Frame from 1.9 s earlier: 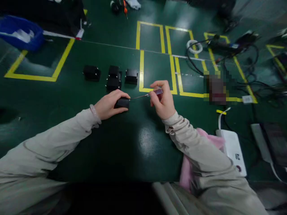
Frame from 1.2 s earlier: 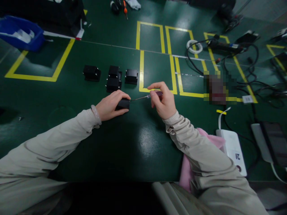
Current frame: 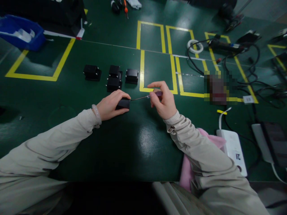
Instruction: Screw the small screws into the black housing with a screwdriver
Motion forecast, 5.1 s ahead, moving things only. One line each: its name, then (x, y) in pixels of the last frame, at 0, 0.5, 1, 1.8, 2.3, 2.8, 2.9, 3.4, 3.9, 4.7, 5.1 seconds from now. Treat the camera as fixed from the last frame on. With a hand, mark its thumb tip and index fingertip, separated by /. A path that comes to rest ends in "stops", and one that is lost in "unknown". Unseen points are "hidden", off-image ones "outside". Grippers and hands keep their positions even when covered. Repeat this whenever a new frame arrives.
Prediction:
right hand: (149, 91)/(148, 89) (149, 91)/(148, 89) (149, 90)/(148, 92) (149, 90)/(148, 94) (148, 92)/(147, 91) (148, 91)/(148, 90) (148, 90)/(148, 91) (148, 90)/(149, 93) (148, 91)/(150, 91) stops

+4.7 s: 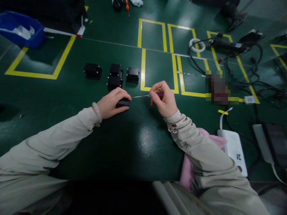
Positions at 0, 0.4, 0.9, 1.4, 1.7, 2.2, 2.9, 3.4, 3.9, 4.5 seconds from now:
purple-handled screwdriver: (149, 96) (149, 96) (149, 95) (149, 95) (149, 96) (149, 96) (149, 96) (149, 97) (149, 96) (152, 90)
right hand: (148, 90)/(152, 92) (149, 90)/(152, 92) (149, 91)/(152, 91) (148, 91)/(152, 89) (149, 90)/(151, 93) (149, 91)/(151, 91) (149, 90)/(151, 91) (149, 90)/(151, 92) (149, 90)/(151, 91) (155, 86)/(156, 89)

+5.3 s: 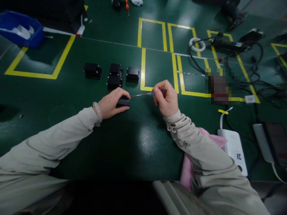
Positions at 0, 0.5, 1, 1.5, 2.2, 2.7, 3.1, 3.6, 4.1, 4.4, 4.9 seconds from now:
right hand: (152, 87)/(155, 92) (152, 88)/(153, 93) (151, 89)/(152, 90) (151, 91)/(151, 88) (148, 90)/(152, 93) (145, 81)/(151, 88) (146, 80)/(151, 88) (148, 84)/(150, 88) (147, 86)/(148, 87) stops

